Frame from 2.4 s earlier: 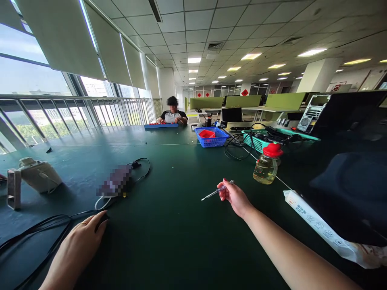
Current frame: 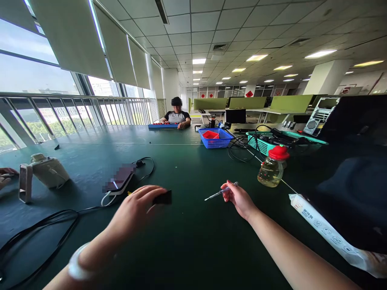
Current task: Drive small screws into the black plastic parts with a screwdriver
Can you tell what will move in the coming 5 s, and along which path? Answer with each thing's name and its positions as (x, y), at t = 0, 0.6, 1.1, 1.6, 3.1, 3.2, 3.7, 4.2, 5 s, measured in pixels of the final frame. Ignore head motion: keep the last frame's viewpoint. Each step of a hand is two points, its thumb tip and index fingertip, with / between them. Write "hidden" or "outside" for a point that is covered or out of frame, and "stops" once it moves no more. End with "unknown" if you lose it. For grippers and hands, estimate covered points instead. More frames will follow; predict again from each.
slim screwdriver: (221, 192) (223, 195) (211, 207) (205, 216) stops
black plastic housing: (161, 197) (197, 194) (195, 193) stops
left hand: (163, 202)/(166, 191) (199, 199)/(202, 191) (199, 199)/(200, 189) stops
right hand: (226, 180)/(222, 188) (219, 191)/(218, 197) (208, 205)/(207, 208) (202, 217)/(204, 219) (202, 217)/(204, 222) (203, 217)/(204, 222) (205, 216)/(204, 221) stops

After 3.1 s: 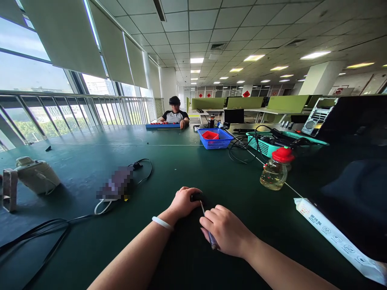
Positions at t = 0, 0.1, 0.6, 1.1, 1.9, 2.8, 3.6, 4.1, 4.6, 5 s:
slim screwdriver: (208, 225) (208, 225) (208, 223) (208, 224) (208, 222) (209, 221) (220, 205) (215, 213) (211, 220) (211, 219)
right hand: (205, 225)/(207, 231) (206, 225)/(208, 231) (208, 224)/(207, 230) (207, 224)/(207, 229) (209, 221)/(207, 227) (207, 217)/(207, 223) (213, 201)/(214, 208) (210, 210)/(209, 215) (208, 216)/(208, 222) (209, 216)/(208, 222)

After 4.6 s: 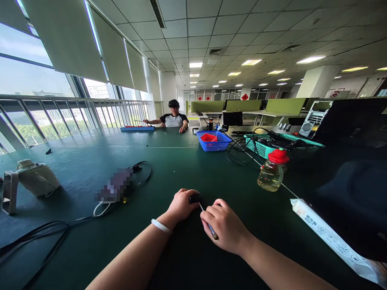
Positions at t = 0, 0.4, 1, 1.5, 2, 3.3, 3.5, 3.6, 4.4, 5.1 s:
slim screwdriver: (209, 222) (209, 220) (219, 207) (221, 199) (212, 217) (207, 222) (206, 222) (206, 221) (206, 222) (212, 215)
right hand: (205, 218)/(205, 223) (207, 217)/(206, 223) (213, 205)/(214, 210) (217, 193)/(218, 199) (210, 216)/(208, 220) (203, 219)/(203, 224) (203, 219)/(203, 224) (203, 220)/(203, 225) (202, 219)/(203, 224) (207, 210)/(208, 215)

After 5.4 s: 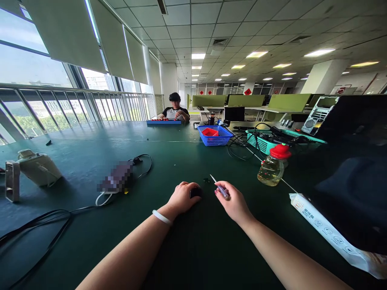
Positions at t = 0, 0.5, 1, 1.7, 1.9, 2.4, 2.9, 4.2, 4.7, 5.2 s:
slim screwdriver: (220, 188) (219, 190) (223, 191) (221, 195) (220, 191) (216, 193) (204, 202) (213, 197) (226, 186) (223, 179)
black plastic housing: (196, 192) (196, 195) (198, 196) (199, 196) (199, 196) (198, 196) (197, 199) (199, 200) (196, 192) (194, 196)
left hand: (199, 198)/(200, 188) (200, 201)/(202, 191) (201, 202)/(201, 191) (201, 203)/(203, 191) (200, 203)/(202, 191) (199, 203)/(202, 190) (204, 206)/(205, 194) (202, 207)/(205, 198) (199, 194)/(203, 184) (196, 197)/(195, 196)
right hand: (215, 189)/(214, 185) (220, 183)/(216, 189) (221, 186)/(217, 192) (217, 191)/(216, 197) (216, 186)/(217, 191) (215, 194)/(212, 183) (210, 203)/(199, 198) (211, 196)/(207, 189) (228, 189)/(231, 184) (226, 181)/(227, 186)

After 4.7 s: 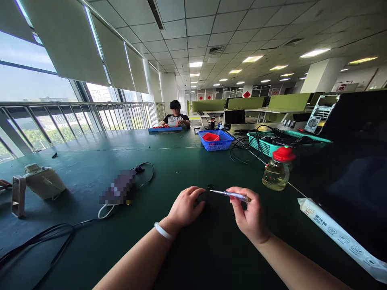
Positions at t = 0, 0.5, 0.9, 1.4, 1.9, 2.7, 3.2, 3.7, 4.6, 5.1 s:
slim screwdriver: (230, 194) (226, 186) (223, 189) (222, 191) (224, 192) (228, 194) stops
black plastic housing: (200, 200) (198, 205) (203, 208) (207, 210) (205, 207) (202, 203) (205, 211) (174, 220) (92, 244) hidden
left hand: (203, 203)/(206, 191) (200, 205)/(199, 204) (203, 212)/(201, 208) (214, 218)/(214, 196) (198, 208)/(207, 201) (205, 210)/(206, 192) (209, 214)/(213, 210) (169, 227)/(177, 222) unknown
right hand: (232, 197)/(234, 191) (229, 188)/(231, 192) (228, 193)/(228, 196) (227, 194)/(226, 197) (226, 194)/(227, 196) (232, 191)/(233, 189) (235, 188)/(238, 183) stops

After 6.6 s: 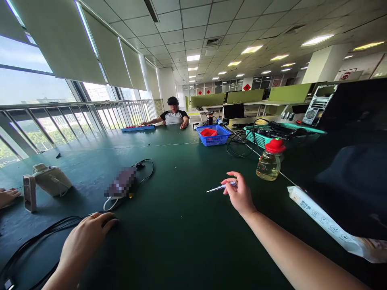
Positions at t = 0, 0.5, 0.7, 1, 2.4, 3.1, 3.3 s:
slim screwdriver: (223, 187) (222, 188) (222, 187) (223, 188) (219, 191) (213, 204) (214, 210)
rounded black plastic part: (113, 223) (111, 224) (111, 221) (111, 221) (145, 202) (200, 192) (200, 192)
left hand: (114, 219)/(114, 216) (108, 228)/(107, 219) (97, 225)/(98, 213) (109, 222)/(117, 203) (147, 207)/(149, 194) (204, 198)/(205, 184) (203, 198)/(205, 184)
right hand: (226, 182)/(227, 175) (226, 182)/(226, 176) (226, 182)/(227, 175) (226, 182)/(227, 175) (219, 187)/(219, 178) (206, 205)/(206, 200) (201, 210)/(207, 212)

